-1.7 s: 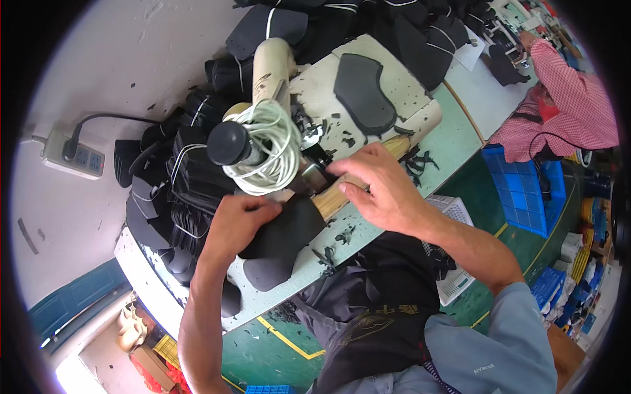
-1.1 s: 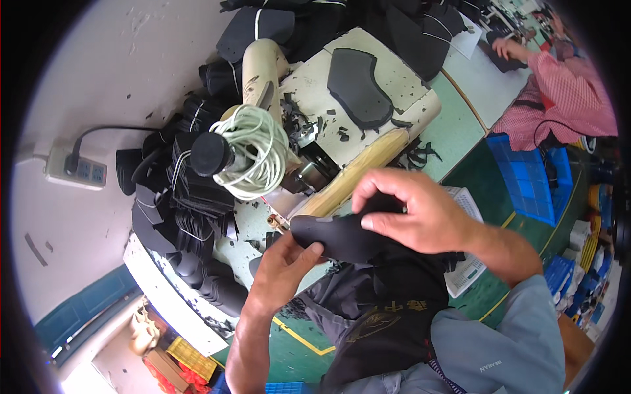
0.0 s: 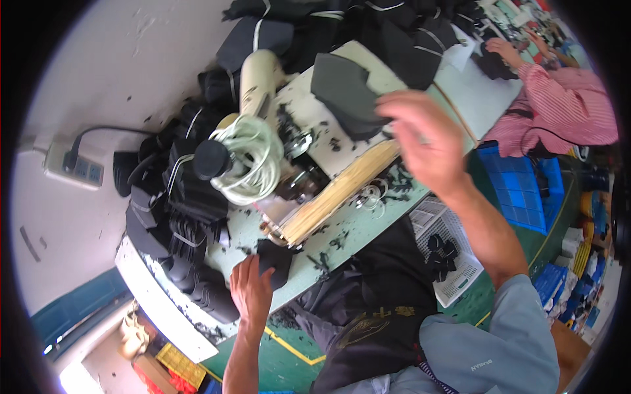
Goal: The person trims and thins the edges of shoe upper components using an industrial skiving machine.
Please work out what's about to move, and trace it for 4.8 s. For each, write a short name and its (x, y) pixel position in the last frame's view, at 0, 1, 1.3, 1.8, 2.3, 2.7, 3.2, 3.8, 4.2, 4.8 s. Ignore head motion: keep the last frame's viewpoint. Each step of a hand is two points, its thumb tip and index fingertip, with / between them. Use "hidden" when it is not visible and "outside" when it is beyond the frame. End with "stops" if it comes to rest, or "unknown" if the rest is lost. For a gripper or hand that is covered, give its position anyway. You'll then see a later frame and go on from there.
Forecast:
black shoe upper piece: (276, 262) (313, 202) (334, 253) (328, 225) (325, 199) (345, 97) stops
black shoe upper piece: hidden (275, 269) (275, 269) (275, 269) (275, 269) (275, 269) (277, 234) (334, 243) (325, 224) (360, 118)
left hand: (270, 271)/(256, 257) (285, 211)/(278, 205) (292, 238)/(299, 232) (298, 208)/(304, 217) (277, 219)/(276, 224) (256, 275)/(246, 262) (273, 215)/(273, 211) (300, 244)/(302, 233) (300, 213)/(308, 223) (264, 266)/(248, 248)
right hand: (397, 118)/(386, 109) (331, 180)/(318, 167) (353, 240)/(350, 227) (348, 213)/(341, 202) (344, 181)/(342, 146) (394, 138)/(376, 132) (335, 195)/(323, 173) (361, 233)/(351, 216) (353, 217)/(342, 200) (391, 119)/(382, 103)

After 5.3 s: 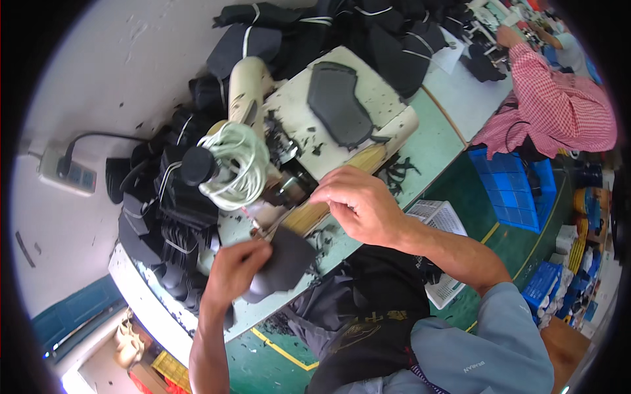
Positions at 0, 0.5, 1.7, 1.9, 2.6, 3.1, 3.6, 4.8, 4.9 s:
black shoe upper piece: (284, 261) (295, 219) (317, 201) (345, 107) (338, 101) (338, 101) (338, 101) hidden hidden
black shoe upper piece: hidden (262, 275) (262, 275) (262, 275) (272, 248) (302, 208) (310, 240) (337, 99) (337, 99)
black shoe upper piece: hidden hidden hidden hidden (260, 280) (260, 280) (260, 280) (280, 268) (275, 252)
left hand: (269, 257)/(264, 246) (269, 210)/(263, 207) (258, 226)/(262, 231) (249, 275)/(235, 261) (262, 230)/(261, 231) (274, 213)/(269, 208) (280, 226)/(289, 231) (264, 257)/(262, 248) (267, 236)/(264, 232)
right hand: (336, 198)/(321, 197) (307, 190)/(290, 164) (340, 184)/(332, 155) (406, 127)/(400, 114) (330, 195)/(328, 188) (318, 183)/(299, 164) (330, 234)/(324, 226) (335, 193)/(319, 193) (324, 193)/(314, 188)

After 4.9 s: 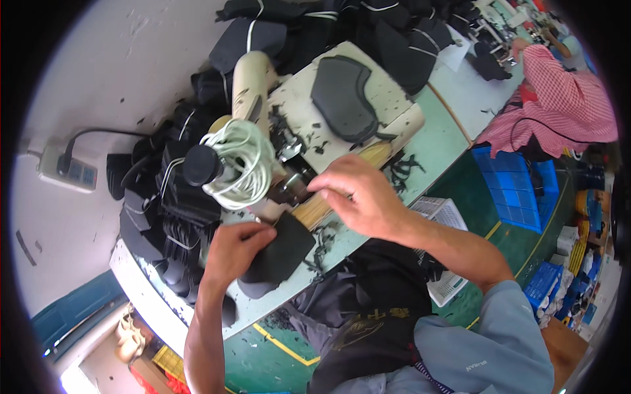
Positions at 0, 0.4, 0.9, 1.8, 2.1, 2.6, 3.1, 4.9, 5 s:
black shoe upper piece: (279, 250) (301, 215) (327, 247) (333, 134) (339, 99) (339, 99) (339, 99) hidden hidden
black shoe upper piece: (256, 289) (256, 289) (256, 289) (256, 289) (256, 289) (289, 225) (335, 251) (343, 98) (343, 98)
black shoe upper piece: hidden hidden hidden hidden hidden (261, 277) (261, 277) (278, 236) (282, 232)
left hand: (271, 234)/(267, 229) (276, 210)/(264, 192) (286, 243)/(298, 243) (259, 266)/(247, 258) (254, 285)/(244, 276) (280, 207)/(270, 189) (299, 248)/(307, 240) (277, 212)/(273, 211) (276, 211)/(271, 211)
right hand: (328, 191)/(318, 186) (310, 190)/(297, 166) (350, 235)/(346, 228) (386, 132)/(385, 112) (382, 155)/(366, 150) (320, 191)/(306, 160) (351, 232)/(347, 224) (324, 199)/(311, 169) (320, 196)/(309, 164)

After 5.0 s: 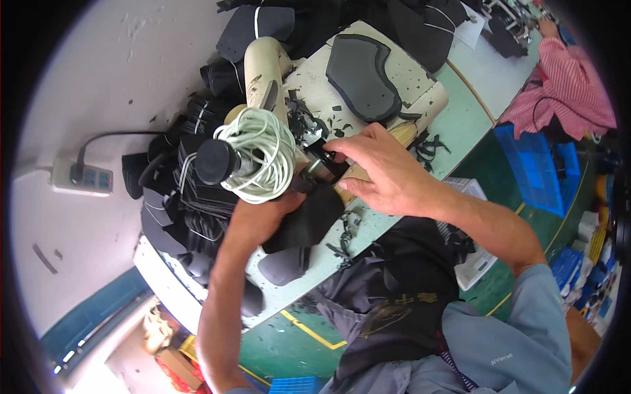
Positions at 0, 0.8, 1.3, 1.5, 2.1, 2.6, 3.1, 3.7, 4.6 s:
black shoe upper piece: (306, 219) (332, 197) (356, 75) (357, 75) (357, 75) (357, 75) (357, 75) hidden hidden
black shoe upper piece: (283, 266) (283, 266) (283, 266) (290, 275) (308, 214) (332, 218) (375, 107) (357, 73) (357, 73)
black shoe upper piece: hidden hidden hidden hidden (287, 262) (287, 262) (287, 262) (309, 257) (335, 215)
left hand: (299, 198)/(294, 197) (295, 193)/(295, 197) (278, 266)/(262, 252) (274, 273)/(269, 263) (296, 197)/(290, 183) (308, 193)/(307, 198) (271, 246)/(265, 240) (291, 254)/(289, 245) (309, 193)/(311, 197)
right hand: (343, 180)/(329, 148) (359, 194)/(371, 152) (413, 110)/(393, 99) (403, 150)/(382, 148) (339, 179)/(324, 149) (368, 212)/(371, 186) (410, 118)/(407, 102) (360, 182)/(345, 183) (362, 189)/(358, 169)

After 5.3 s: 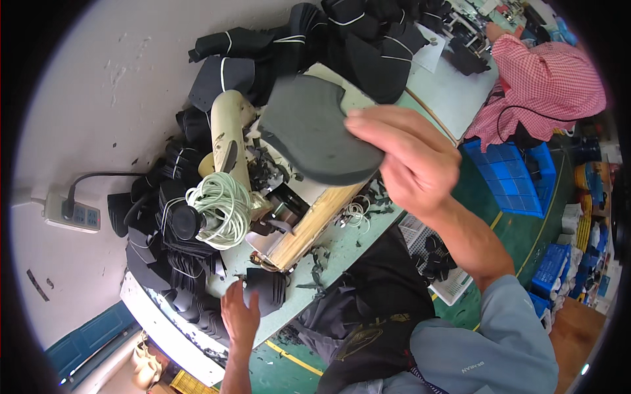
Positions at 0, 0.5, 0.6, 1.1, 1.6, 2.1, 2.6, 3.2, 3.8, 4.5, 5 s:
black shoe upper piece: (317, 130) (316, 113) (316, 113) (316, 113) (316, 113) (316, 113) (316, 113) hidden hidden hidden hidden
black shoe upper piece: (266, 290) (287, 282) (279, 265) (300, 228) (282, 255) (305, 258) (297, 235) (315, 116) stops
black shoe upper piece: hidden hidden (265, 294) (265, 294) (265, 294) (265, 294) (265, 294) (265, 294) (268, 265) (304, 249) (322, 173)
left hand: (253, 291)/(242, 281) (268, 278)/(266, 270) (268, 259)/(267, 255) (279, 228)/(279, 229) (263, 237)/(267, 238) (277, 242)/(283, 245) (273, 242)/(277, 239) (257, 308)/(247, 296) (262, 250)/(262, 248) (280, 229)/(279, 229) (250, 266)/(250, 266)
right hand: (369, 139)/(353, 120) (329, 206)/(313, 205) (319, 210)/(307, 205) (303, 203)/(287, 183) (326, 253)/(325, 229) (314, 246)/(308, 235) (320, 234)/(328, 194) (351, 200)/(334, 199) (317, 219)/(305, 206) (337, 241)/(336, 218) (368, 171)/(365, 137)

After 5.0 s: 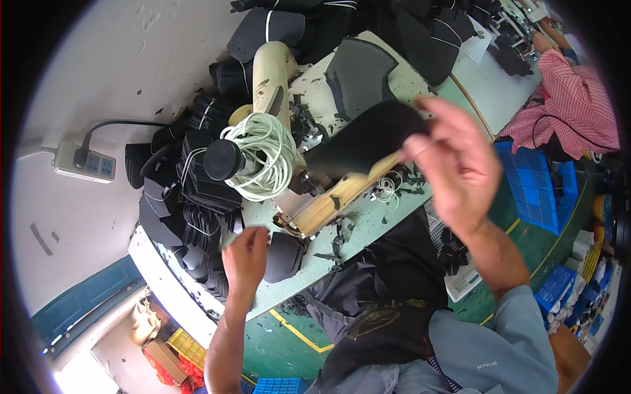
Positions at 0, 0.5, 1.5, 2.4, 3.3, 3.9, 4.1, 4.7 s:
black shoe upper piece: (367, 139) (361, 82) (361, 82) hidden hidden hidden hidden hidden
black shoe upper piece: (283, 257) (298, 269) (330, 223) (358, 84) stops
black shoe upper piece: hidden hidden (285, 260) (285, 260) (303, 216) (341, 239) (333, 221) (336, 197)
left hand: (267, 232)/(267, 232) (280, 264)/(279, 255) (304, 196)/(306, 199) (270, 268)/(260, 257) (292, 201)/(286, 180) (307, 229)/(318, 225) (305, 209)/(313, 216) (286, 208)/(286, 211)
right hand: (413, 146)/(414, 110) (383, 166)/(364, 161) (353, 208)/(350, 182) (413, 118)/(393, 105) (342, 189)/(330, 162) (366, 223)/(362, 208) (358, 207)/(354, 194) (350, 189)/(351, 152)

